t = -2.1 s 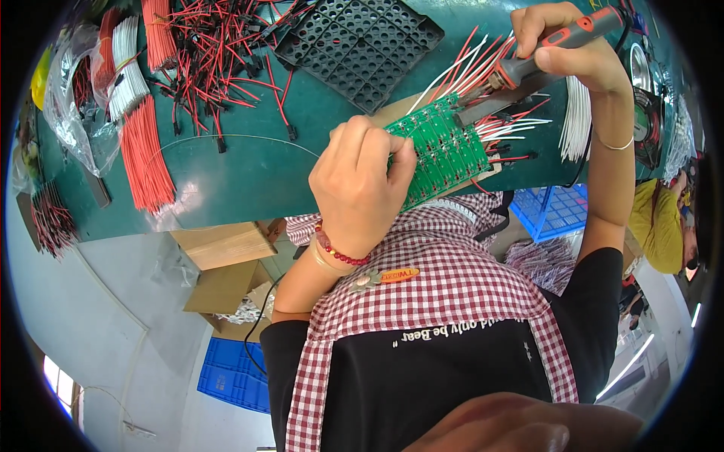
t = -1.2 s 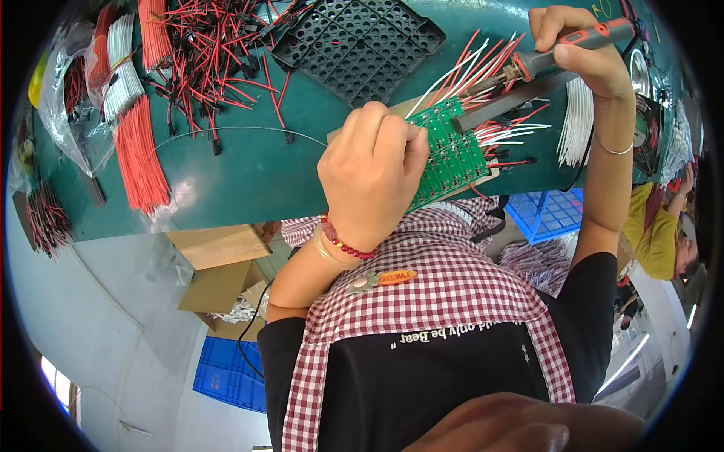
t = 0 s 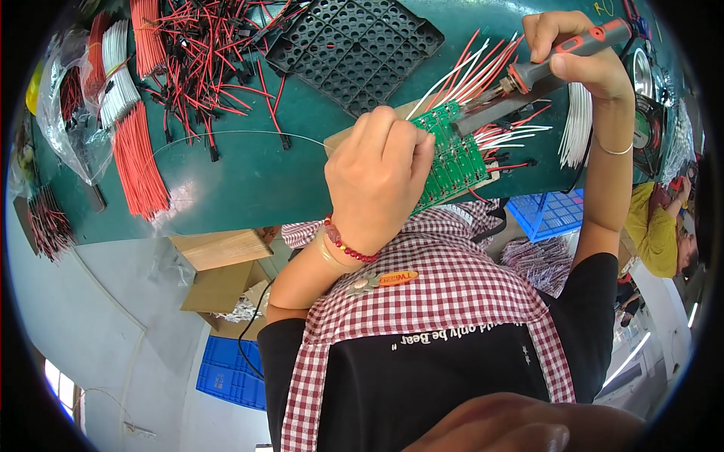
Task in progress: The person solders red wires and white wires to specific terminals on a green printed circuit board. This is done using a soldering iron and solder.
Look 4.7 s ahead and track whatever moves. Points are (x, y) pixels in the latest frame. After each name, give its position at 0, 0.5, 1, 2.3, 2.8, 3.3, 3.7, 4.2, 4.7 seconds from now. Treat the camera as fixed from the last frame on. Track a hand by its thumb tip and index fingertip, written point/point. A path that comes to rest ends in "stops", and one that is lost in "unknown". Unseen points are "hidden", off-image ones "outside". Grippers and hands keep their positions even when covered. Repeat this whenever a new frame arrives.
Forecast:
gray and red soldering iron: (550, 62) (588, 63) (566, 179) (540, 201) (536, 197) (543, 191) (546, 200) (532, 191) (516, 206)
thin silver solder wire: (281, 133) (280, 137) (295, 137) (297, 151) (297, 150) (301, 146) (305, 145) (290, 148) (300, 142)
left hand: (418, 139)/(408, 147) (426, 148)/(415, 148) (434, 152)/(426, 159) (422, 154)/(420, 158) (428, 155)/(422, 160) (434, 150)/(428, 155) (435, 151)/(431, 157) (421, 147)/(415, 153) (428, 142)/(423, 148)
right hand: (558, 70)/(548, 62) (613, 63)/(595, 55) (564, 191)/(564, 166) (531, 200)/(537, 183) (526, 196)/(531, 179) (535, 190)/(535, 172) (538, 198)/(539, 179) (526, 190)/(528, 174) (507, 202)/(511, 185)

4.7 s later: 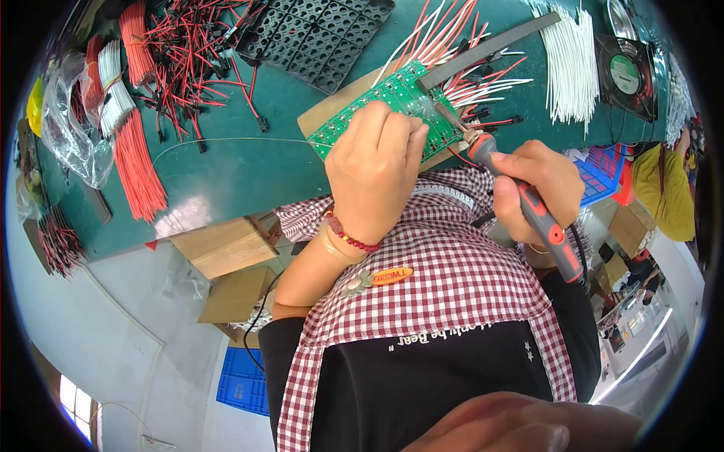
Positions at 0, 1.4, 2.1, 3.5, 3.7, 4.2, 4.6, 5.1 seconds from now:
gray and red soldering iron: (509, 181) (528, 170) (497, 188) (515, 180) (518, 186) (504, 181) (491, 191) (506, 191)
thin silver solder wire: (282, 139) (273, 147) (272, 144) (276, 145) (281, 145) (264, 146) (266, 150) (263, 160)
left hand: (411, 127)/(405, 132) (394, 132)/(389, 133) (400, 130)/(391, 130) (404, 131)/(402, 132) (409, 135)/(406, 134) (385, 135)/(378, 134) (391, 134)/(385, 132) (383, 142)/(380, 146)
right hand: (499, 177)/(499, 158) (526, 174)/(525, 155) (485, 180)/(486, 163) (505, 179)/(503, 160) (508, 185)/(508, 164) (494, 178)/(493, 158) (476, 188)/(477, 170) (493, 187)/(495, 167)

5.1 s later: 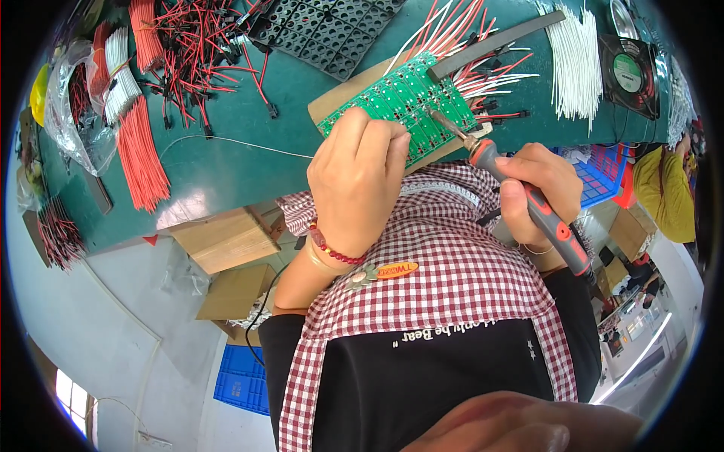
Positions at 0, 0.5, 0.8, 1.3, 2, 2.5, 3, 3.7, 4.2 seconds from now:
gray and red soldering iron: (515, 184) (509, 182) (516, 191) (498, 181) (488, 196) (497, 191) (509, 191) (485, 189) (495, 192)
thin silver solder wire: (271, 149) (272, 148) (278, 150) (266, 147) (269, 147) (268, 152) (274, 152) (258, 155) (261, 156)
left hand: (393, 135)/(390, 138) (396, 131)/(392, 135) (404, 137)/(398, 140) (383, 129)/(375, 132) (388, 129)/(381, 129) (387, 134)/(381, 140) (394, 136)/(392, 138) (373, 135)/(370, 135) (375, 142)/(373, 142)
right hand: (502, 180)/(504, 160) (498, 182)/(497, 162) (503, 189)/(502, 169) (485, 179)/(483, 159) (475, 192)/(474, 172) (482, 189)/(484, 170) (495, 193)/(495, 170) (471, 188)/(471, 168) (483, 191)/(484, 172)

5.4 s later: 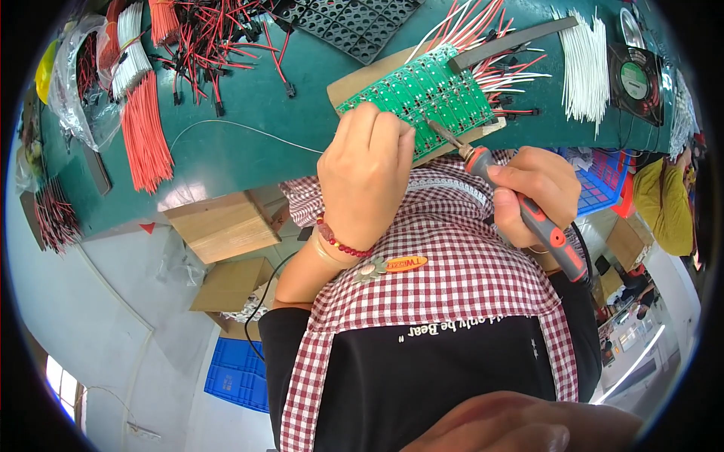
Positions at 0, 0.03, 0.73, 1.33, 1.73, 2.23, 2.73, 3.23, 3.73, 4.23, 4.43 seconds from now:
gray and red soldering iron: (511, 190) (512, 190) (495, 182) (508, 188) (502, 187) (509, 196) (495, 191) (475, 207) (493, 203) (490, 198) (494, 193)
thin silver solder wire: (279, 139) (279, 139) (261, 137) (269, 136) (271, 138) (277, 141) (260, 144) (264, 141) (268, 142) stops
left hand: (404, 135)/(396, 135) (404, 136)/(396, 135) (381, 132)/(369, 139) (377, 131)/(375, 133) (383, 132)/(382, 137) (398, 141)/(393, 141) (380, 146)/(364, 153) (381, 139)/(371, 144) (380, 147)/(377, 147) stops
right hand: (497, 190)/(497, 169) (496, 191)/(497, 170) (482, 181)/(480, 163) (494, 185)/(495, 164) (490, 186)/(489, 166) (495, 194)/(495, 174) (483, 192)/(482, 171) (460, 200)/(461, 181) (481, 199)/(482, 181) stops

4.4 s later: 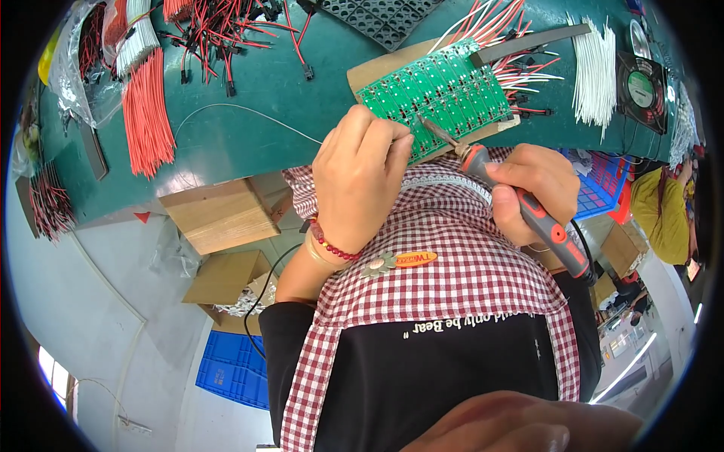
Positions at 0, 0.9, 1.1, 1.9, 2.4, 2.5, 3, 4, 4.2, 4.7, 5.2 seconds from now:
gray and red soldering iron: (508, 186) (491, 186) (479, 198) (495, 196) (496, 189) (498, 192) (506, 194) (468, 206) (492, 200) (470, 204) (487, 201)
thin silver solder wire: (282, 124) (267, 124) (272, 123) (272, 126) (276, 123) (278, 123) (273, 119) (268, 129) (264, 127) (268, 128) (269, 129)
left hand: (396, 137)/(393, 138) (383, 129)/(374, 131) (386, 129)/(378, 126) (385, 136)/(377, 138) (396, 137)/(383, 138) (398, 139)/(387, 139) (385, 138)/(377, 135) (370, 134)/(365, 135) (366, 144)/(364, 142) (369, 136)/(368, 135) (373, 143)/(369, 146)
right hand: (493, 189)/(494, 168) (473, 185)/(475, 165) (463, 194)/(463, 174) (480, 195)/(481, 174) (482, 190)/(482, 168) (485, 194)/(483, 171) (492, 193)/(494, 173) (457, 199)/(458, 179) (475, 193)/(482, 174) (457, 200)/(461, 181) (474, 195)/(476, 175)

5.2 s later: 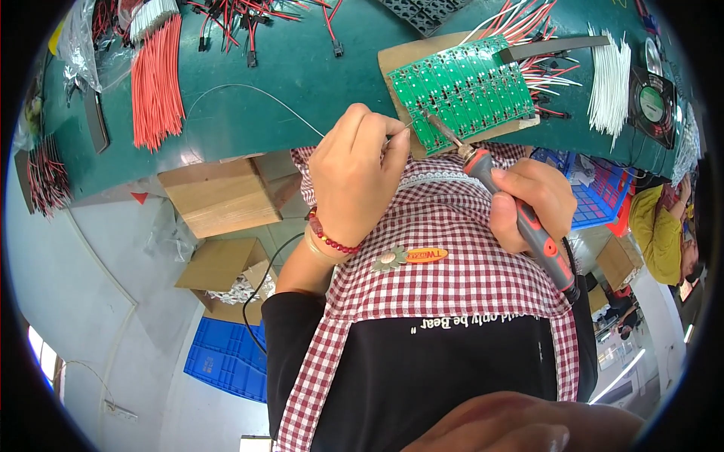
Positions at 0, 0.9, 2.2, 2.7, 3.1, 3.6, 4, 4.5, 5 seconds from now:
gray and red soldering iron: (506, 198) (523, 188) (551, 193) (521, 212) (508, 222) (522, 217) (510, 223) (533, 215) (529, 218)
thin silver solder wire: (285, 107) (295, 102) (291, 107) (299, 110) (304, 110) (312, 108) (318, 109) (317, 109) (323, 106)
left hand: (392, 131)/(388, 133) (406, 134)/(398, 135) (409, 150)/(393, 154) (408, 154)/(396, 163) (417, 154)/(405, 157) (418, 148)/(418, 145) (426, 147)/(425, 142) (433, 148)/(424, 148) (434, 146)/(430, 142)
right hand: (493, 191)/(498, 171) (511, 189)/(512, 165) (544, 192)/(549, 174) (511, 211)/(516, 193) (496, 216)/(502, 200) (510, 213)/(518, 196) (499, 215)/(504, 200) (521, 210)/(529, 194) (518, 213)/(524, 195)

